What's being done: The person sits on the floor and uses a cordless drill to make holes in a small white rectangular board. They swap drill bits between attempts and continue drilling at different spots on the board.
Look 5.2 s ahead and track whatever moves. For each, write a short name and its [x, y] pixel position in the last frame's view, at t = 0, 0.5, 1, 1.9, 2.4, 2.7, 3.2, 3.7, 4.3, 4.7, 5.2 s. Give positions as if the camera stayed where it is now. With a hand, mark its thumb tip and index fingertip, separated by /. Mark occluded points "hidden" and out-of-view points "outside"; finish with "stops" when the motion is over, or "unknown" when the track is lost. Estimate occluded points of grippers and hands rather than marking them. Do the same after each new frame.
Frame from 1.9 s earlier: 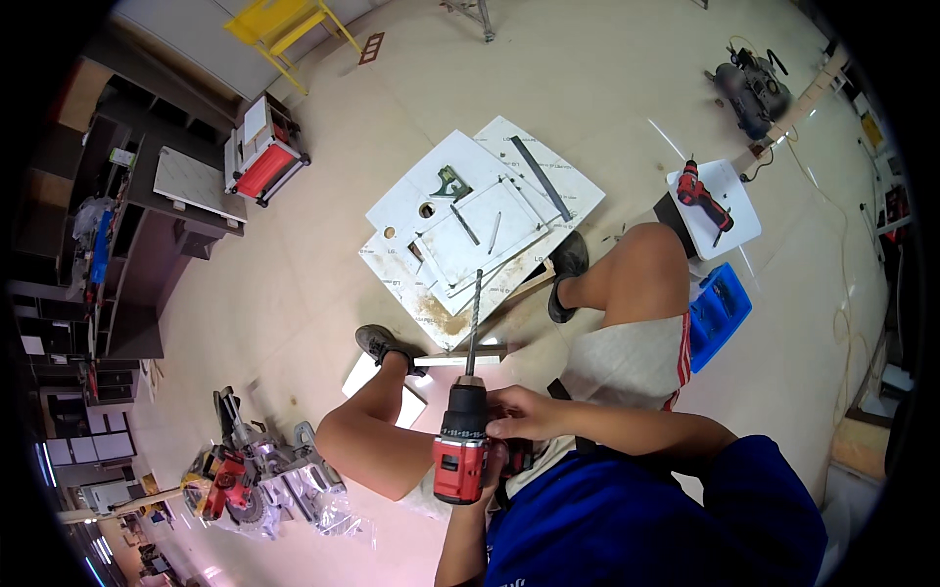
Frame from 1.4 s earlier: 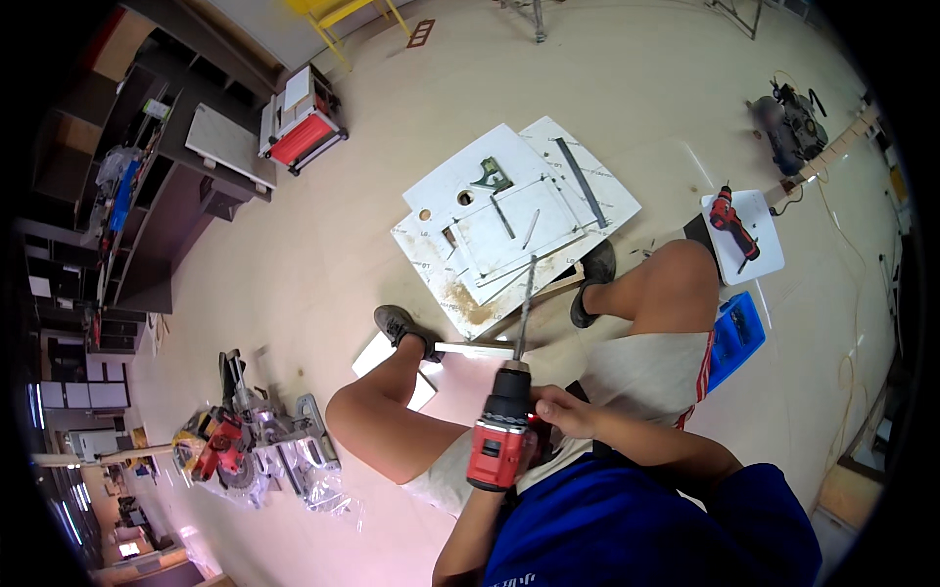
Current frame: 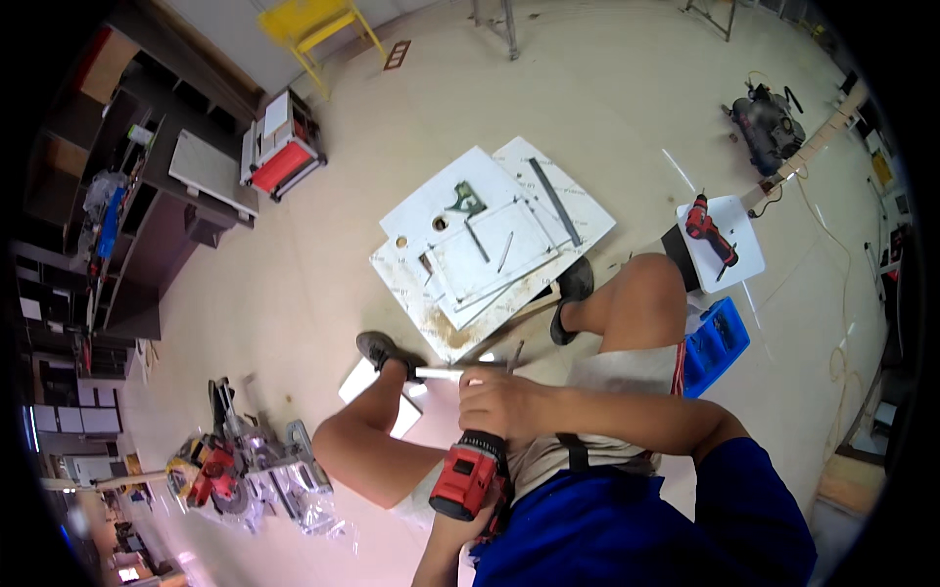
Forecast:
red and black cordless drill with long bit: [470, 473] [466, 491] [492, 479] [456, 480] [517, 488] [481, 481] [494, 484] [495, 480] [486, 483] [350, 456] [377, 433]
left hand: [487, 485]/[489, 471] [494, 499]/[494, 488] [515, 490]/[505, 480] [498, 487]/[492, 465] [526, 502]/[523, 486] [511, 492]/[508, 482] [514, 495]/[513, 483] [516, 493]/[514, 480] [506, 492]/[507, 482] [397, 462]/[394, 447] [393, 457]/[390, 444]
right hand: [486, 438]/[477, 425] [484, 452]/[466, 443] [506, 437]/[490, 430] [495, 448]/[467, 428] [552, 460]/[524, 452] [510, 443]/[483, 428] [542, 452]/[517, 439] [545, 450]/[527, 441] [538, 454]/[513, 441] [498, 371]/[496, 345] [444, 417]/[444, 413]

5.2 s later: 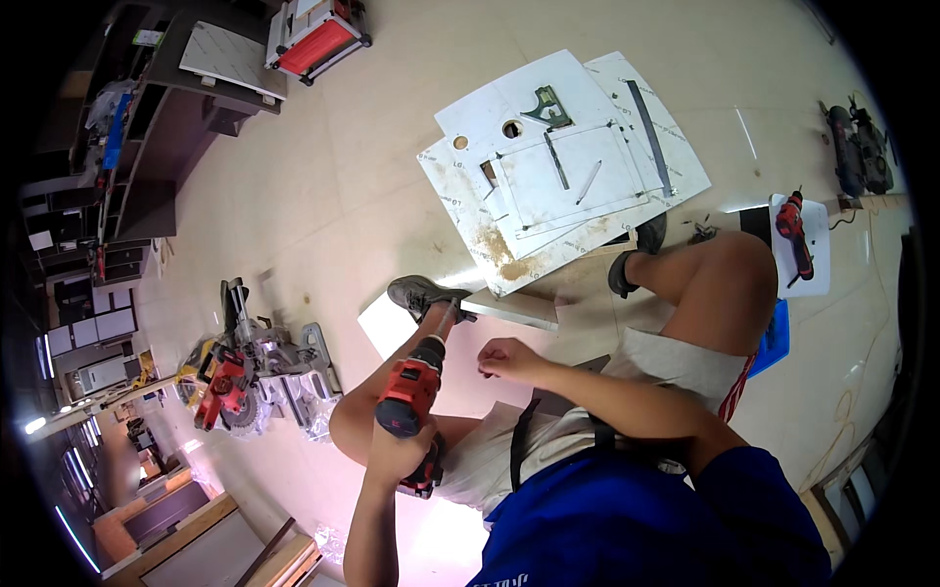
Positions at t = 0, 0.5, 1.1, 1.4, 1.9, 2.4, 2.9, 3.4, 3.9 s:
red and black cordless drill with long bit: [411, 393] [429, 396] [432, 392] [432, 390] [431, 385] [424, 368] [427, 345] stops
small white rectangular board: [511, 310] [511, 310] [511, 310] [511, 310] [511, 310] [501, 308] stops
left hand: [428, 424]/[425, 408] [442, 418]/[439, 408] [446, 414]/[442, 408] [448, 413]/[441, 405] [445, 407]/[442, 396] [436, 399]/[434, 385] [425, 378]/[425, 365] [421, 373]/[422, 371] [422, 378]/[417, 380]
right hand: [483, 364]/[483, 358] [452, 341]/[434, 351] [452, 333]/[441, 344] [451, 333]/[441, 344] [450, 330]/[439, 343] [510, 322]/[497, 305] stops

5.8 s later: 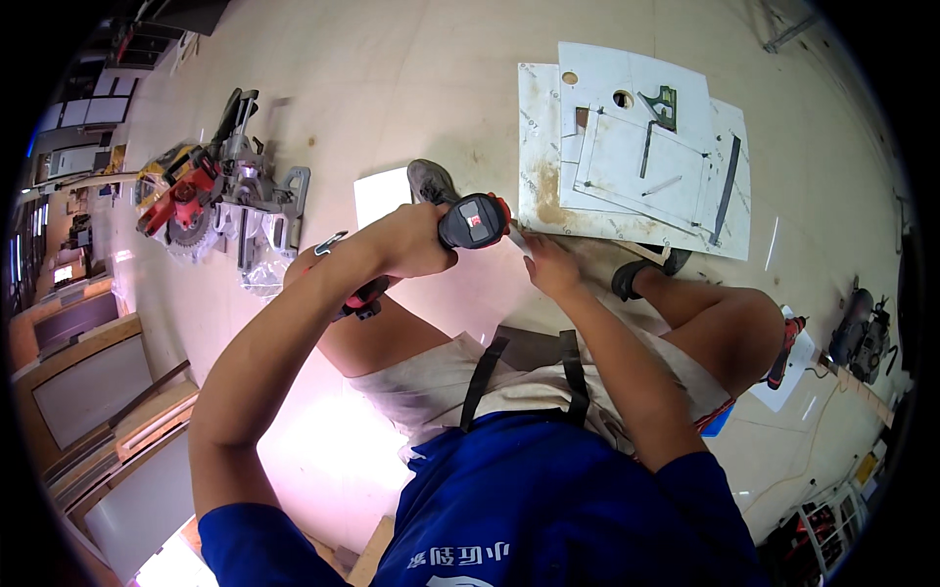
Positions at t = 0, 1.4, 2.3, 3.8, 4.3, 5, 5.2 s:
red and black cordless drill with long bit: [472, 223] [469, 216] [467, 215] [450, 220] stops
left hand: [445, 254]/[435, 254] [440, 250]/[425, 262] [441, 247]/[431, 254] [433, 259]/[423, 260] [425, 261]/[419, 261] stops

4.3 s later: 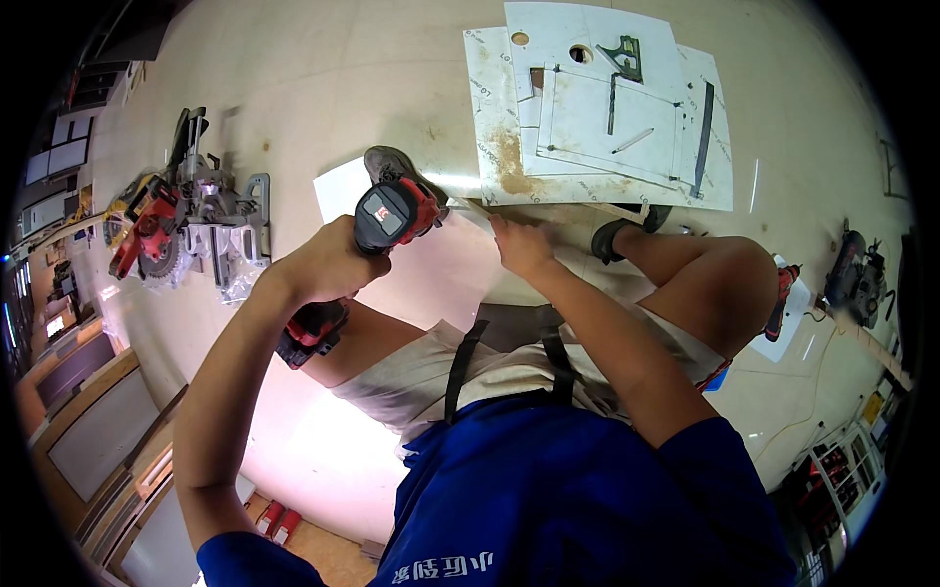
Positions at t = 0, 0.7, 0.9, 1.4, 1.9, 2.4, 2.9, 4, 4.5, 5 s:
red and black cordless drill with long bit: [394, 216] [400, 217] [400, 218] [411, 230] [409, 222] [412, 224] [413, 214] [413, 221] [411, 223] [417, 217]

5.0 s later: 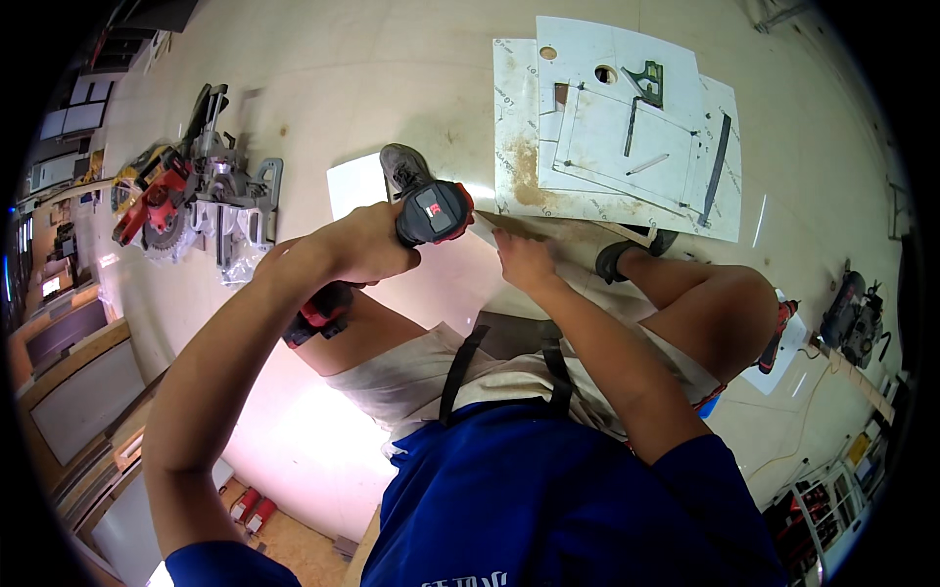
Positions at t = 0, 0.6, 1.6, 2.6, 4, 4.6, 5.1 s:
red and black cordless drill with long bit: [433, 214] [431, 215] [393, 219] [353, 340] [348, 402] [354, 399] [353, 359]
small white rectangular board: [489, 229] [489, 229] [489, 229] [545, 249] [538, 249] [541, 245] [568, 226]
left hand: [407, 255]/[400, 256] [404, 255]/[409, 247] [380, 266]/[379, 254] [411, 373]/[414, 348] [402, 442]/[410, 412] [396, 433]/[408, 396] [386, 397]/[396, 367]
right hand: [512, 255]/[503, 235] [509, 254]/[503, 232] [509, 263]/[503, 240] [549, 284]/[554, 260] [537, 283]/[545, 265] [538, 278]/[542, 260] [585, 246]/[582, 235]

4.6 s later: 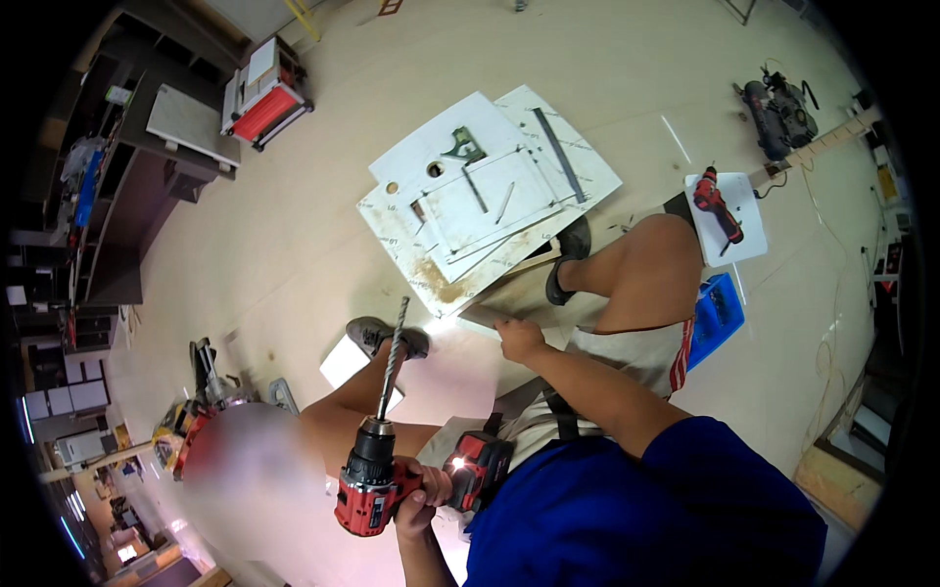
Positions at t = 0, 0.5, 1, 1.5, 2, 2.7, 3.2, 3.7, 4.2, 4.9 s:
red and black cordless drill with long bit: [379, 484] [371, 463] [377, 383] [391, 415] [453, 489] [461, 458] [445, 467] [438, 466] [430, 480] [347, 482]
small white rectangular board: [486, 320] [494, 292] hidden hidden hidden [464, 393] [464, 393] [464, 393] [464, 393] hidden
left hand: [420, 495]/[418, 467] [407, 478]/[407, 456] [406, 450]/[408, 454] [428, 460]/[432, 435] [508, 479]/[496, 469] [507, 448]/[497, 428] [499, 456]/[500, 447] [491, 464]/[500, 453] [486, 475]/[490, 453] [395, 487]/[391, 453]
right hand: [507, 344]/[501, 329] [521, 295]/[514, 290] [512, 271]/[510, 264] [432, 372]/[405, 370] [472, 383]/[486, 420] [478, 339]/[495, 382] [439, 349]/[459, 388] [436, 349]/[455, 391] [430, 357]/[452, 402] [683, 269]/[596, 253]

